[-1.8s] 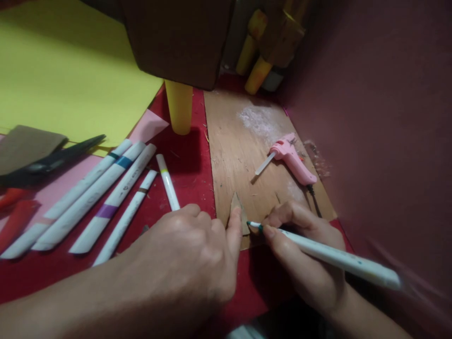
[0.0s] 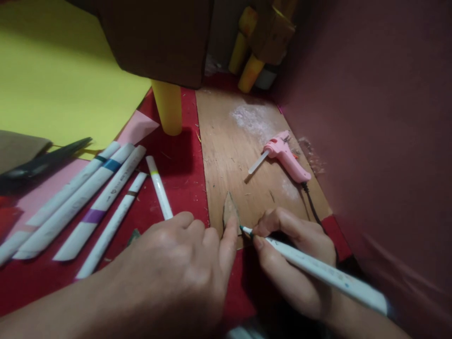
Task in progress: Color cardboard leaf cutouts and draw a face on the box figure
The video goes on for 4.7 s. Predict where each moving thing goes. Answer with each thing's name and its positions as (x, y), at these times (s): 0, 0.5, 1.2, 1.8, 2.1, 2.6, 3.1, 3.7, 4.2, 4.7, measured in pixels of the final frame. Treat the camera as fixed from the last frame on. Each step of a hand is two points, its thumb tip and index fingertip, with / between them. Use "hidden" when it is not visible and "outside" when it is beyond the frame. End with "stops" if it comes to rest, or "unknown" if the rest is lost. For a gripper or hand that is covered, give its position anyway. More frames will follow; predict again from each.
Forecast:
white marker with green tip: (318, 269) (319, 285) (317, 272) (319, 270) (316, 269) (322, 268) (322, 266) (313, 266) (311, 263) (309, 256)
right hand: (262, 232)/(263, 250) (264, 245)/(266, 261) (262, 233)/(261, 249) (263, 232)/(263, 250) (260, 233)/(260, 246) (265, 231)/(267, 251) (264, 231)/(266, 247) (259, 230)/(257, 243) (260, 227)/(259, 240) (258, 223)/(260, 238)

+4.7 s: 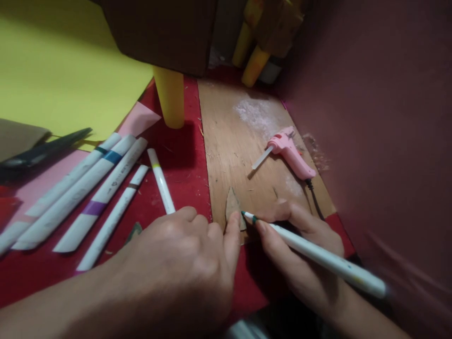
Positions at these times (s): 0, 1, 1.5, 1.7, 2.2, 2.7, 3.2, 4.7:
white marker with green tip: (315, 252) (315, 258) (320, 265) (329, 264) (324, 268) (322, 267) (329, 244) (198, 130)
left hand: (220, 247)/(234, 220) (202, 250)/(233, 224) unknown
right hand: (261, 218)/(264, 233) (261, 223)/(259, 236) (262, 227)/(262, 244) (269, 226)/(272, 248) (265, 229)/(265, 248) (266, 227)/(266, 246) (269, 214)/(267, 209) (249, 211)/(233, 209)

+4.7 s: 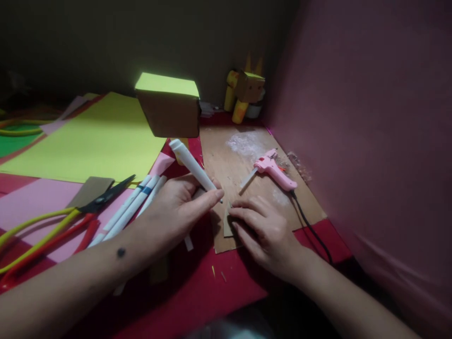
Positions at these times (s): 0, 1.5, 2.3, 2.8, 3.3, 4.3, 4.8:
white marker with green tip: (196, 169) (216, 193) (214, 192) (212, 187) (216, 192) stops
left hand: (225, 189)/(219, 202) (231, 200)/(228, 210) (231, 200)/(230, 207) (229, 199)/(227, 205) (232, 202)/(227, 211) stops

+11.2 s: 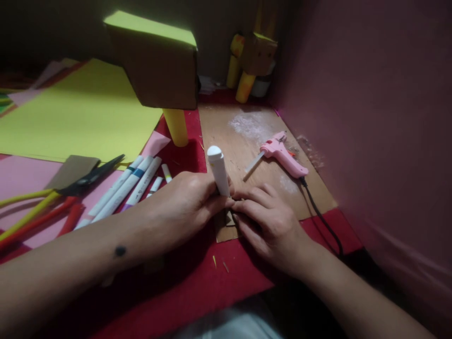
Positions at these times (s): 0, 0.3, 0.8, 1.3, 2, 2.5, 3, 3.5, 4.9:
white marker with green tip: (220, 174) (221, 177) (220, 177) (224, 174) (221, 169) (223, 173) (230, 173) (232, 175) (233, 182)
left hand: (230, 198)/(223, 208) (230, 199)/(221, 210) (233, 202)/(223, 213) (231, 198)/(228, 209) (233, 195)/(226, 202) (232, 198)/(223, 212) (237, 201)/(231, 207) (237, 203)/(230, 212) (238, 213)/(233, 220)

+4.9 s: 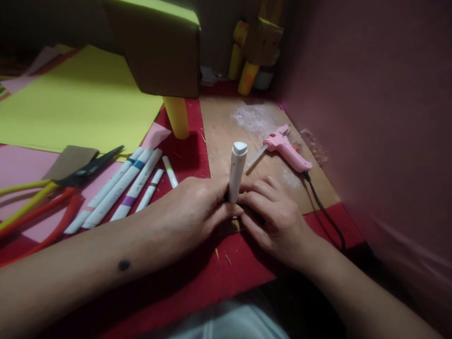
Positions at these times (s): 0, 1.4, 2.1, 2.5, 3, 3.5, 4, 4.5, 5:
white marker with green tip: (236, 175) (239, 180) (212, 159) (224, 164) (228, 166) (230, 164) (221, 159) (228, 166) (230, 163)
left hand: (241, 206)/(235, 213) (240, 210)/(236, 221) (235, 191)/(229, 201) (237, 193)/(231, 202) (233, 193)/(230, 204) (232, 191)/(230, 202) (235, 187)/(229, 196) (234, 195)/(228, 206) (233, 186)/(231, 196)

